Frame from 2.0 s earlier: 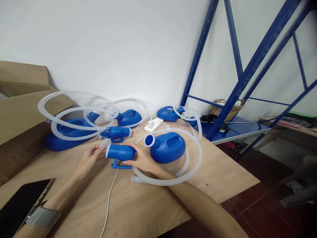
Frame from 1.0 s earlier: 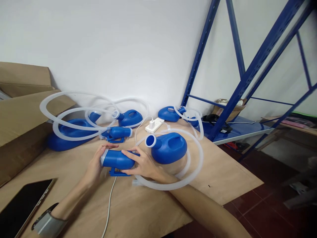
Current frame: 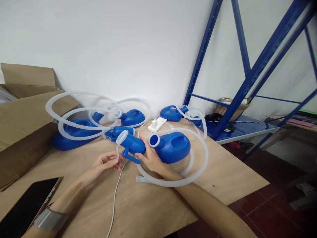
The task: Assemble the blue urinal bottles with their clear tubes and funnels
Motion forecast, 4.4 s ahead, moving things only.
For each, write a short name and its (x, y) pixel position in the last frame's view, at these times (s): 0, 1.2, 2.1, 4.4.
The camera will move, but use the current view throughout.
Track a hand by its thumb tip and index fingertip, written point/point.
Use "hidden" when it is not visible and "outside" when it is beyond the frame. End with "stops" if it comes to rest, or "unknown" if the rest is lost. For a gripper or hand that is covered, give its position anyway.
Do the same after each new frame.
blue funnel cup with handle: (132, 143) (129, 149) (131, 154) (115, 158)
translucent funnel lid with strap: (122, 137) (120, 144) (124, 149) hidden
left hand: (120, 157)/(120, 161) (126, 154)/(122, 160) (130, 160)/(126, 166) (108, 147)/(109, 151)
right hand: (135, 153)/(138, 135) (128, 161)/(132, 138) (127, 171)/(129, 142) (154, 175)/(147, 173)

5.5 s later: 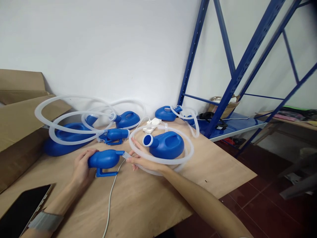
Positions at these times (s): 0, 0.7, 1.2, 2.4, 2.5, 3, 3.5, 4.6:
blue funnel cup with handle: (105, 159) (104, 160) (106, 164) (104, 163) (107, 163) (109, 166) (108, 167) (105, 164)
translucent funnel lid with strap: hidden hidden (86, 162) (82, 163) (85, 163) (86, 171) (87, 169) (84, 163)
clear corrugated tube with cap: (176, 161) (171, 156) (171, 156) (173, 170) (173, 169) (173, 170) (174, 170) (172, 159)
left hand: (97, 148)/(97, 151) (96, 148)/(95, 152) (100, 152)/(96, 159) (93, 154)/(93, 157) (93, 155)/(93, 158) (96, 163)/(95, 163) (99, 162)/(99, 161) (91, 154)/(94, 157)
right hand: (124, 162)/(127, 139) (126, 162)/(128, 156) (125, 164)/(126, 158) (130, 160)/(128, 157) (131, 158)/(128, 157) (129, 161)/(129, 162) (125, 169)/(124, 155) (125, 162)/(122, 167)

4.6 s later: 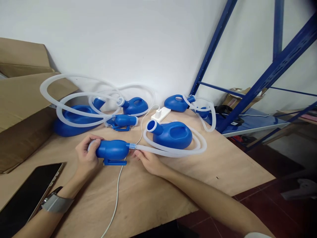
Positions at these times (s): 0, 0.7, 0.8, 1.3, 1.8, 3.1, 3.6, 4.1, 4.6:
blue funnel cup with handle: (113, 149) (118, 151) (119, 151) (118, 151) (108, 144) (120, 145) (119, 145) (120, 147) (123, 152)
translucent funnel lid with strap: (92, 147) (96, 150) (97, 150) (97, 149) hidden (107, 148) (104, 150) (105, 151) hidden
clear corrugated tube with cap: (186, 153) (187, 151) (187, 152) (188, 153) (183, 140) (176, 75) (133, 85) (144, 93) (161, 121)
left hand: (98, 139)/(102, 142) (103, 143)/(106, 145) (104, 143)/(107, 145) (104, 141)/(108, 144) (97, 135)/(97, 138) (111, 137)/(114, 141) (111, 117)/(114, 114) (141, 125)/(136, 122) unknown
right hand: (134, 150)/(130, 154) (135, 149)/(135, 159) (135, 149)/(136, 160) (133, 150)/(132, 163) (142, 152)/(141, 155) (213, 77)/(195, 87) (165, 78)/(150, 88) (171, 86)/(156, 87) (166, 119)/(165, 119)

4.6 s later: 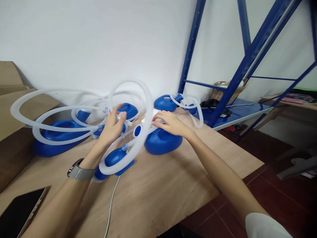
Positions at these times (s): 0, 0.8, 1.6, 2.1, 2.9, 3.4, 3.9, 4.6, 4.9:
blue funnel cup with handle: (115, 163) (121, 168) (120, 167) (124, 171) (115, 187) (116, 188) (116, 190) stops
translucent funnel lid with strap: hidden hidden hidden hidden (92, 193) (92, 196) (92, 197) (91, 196) (89, 199)
clear corrugated tube with cap: (145, 128) (180, 172) (182, 173) (177, 163) (188, 161) (191, 164) (187, 164) (181, 161) (180, 164)
right hand: (152, 123)/(152, 123) (164, 151)/(156, 124) (163, 151)/(156, 125) (161, 152)/(156, 126) stops

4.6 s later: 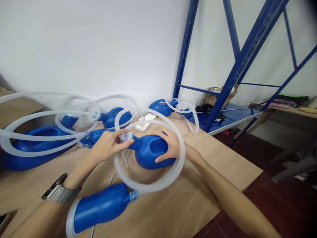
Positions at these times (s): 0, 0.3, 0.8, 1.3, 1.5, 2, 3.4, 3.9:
blue funnel cup with handle: (102, 207) (101, 209) (110, 206) (110, 205) (112, 208) (112, 205) stops
translucent funnel lid with strap: (71, 218) (70, 222) (81, 219) (81, 219) (84, 221) (84, 218) (85, 218) (88, 219)
clear corrugated tube with cap: (176, 172) (174, 175) (168, 171) (171, 170) (170, 174) (175, 172) (177, 172) (175, 168)
left hand: (134, 139)/(130, 135) (136, 136)/(129, 136) (138, 137)/(129, 126) (137, 143)/(130, 125) (124, 146)/(130, 131) (126, 151)/(132, 134) (129, 155)/(136, 137) (130, 156)/(137, 134)

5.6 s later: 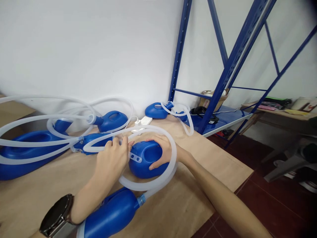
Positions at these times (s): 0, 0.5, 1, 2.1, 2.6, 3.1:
blue funnel cup with handle: (111, 214) (105, 208) (105, 214) (105, 206) stops
translucent funnel lid with strap: (81, 230) (76, 218) (74, 226) (76, 215) stops
clear corrugated tube with cap: (169, 172) (159, 156) (160, 158) (145, 145) (145, 146) (148, 147)
blue urinal bottle: (147, 159) (149, 160) (149, 161) (149, 165) stops
left hand: (131, 142)/(124, 144) (129, 157)/(133, 142) (133, 145)/(125, 149) (128, 146)/(125, 147) (131, 147)/(124, 153) (129, 149)/(126, 149)
right hand: (149, 170)/(143, 142) (144, 151)/(140, 140) (143, 149)/(147, 147) (135, 147)/(143, 154) (134, 146)/(142, 153) (133, 147)/(145, 152)

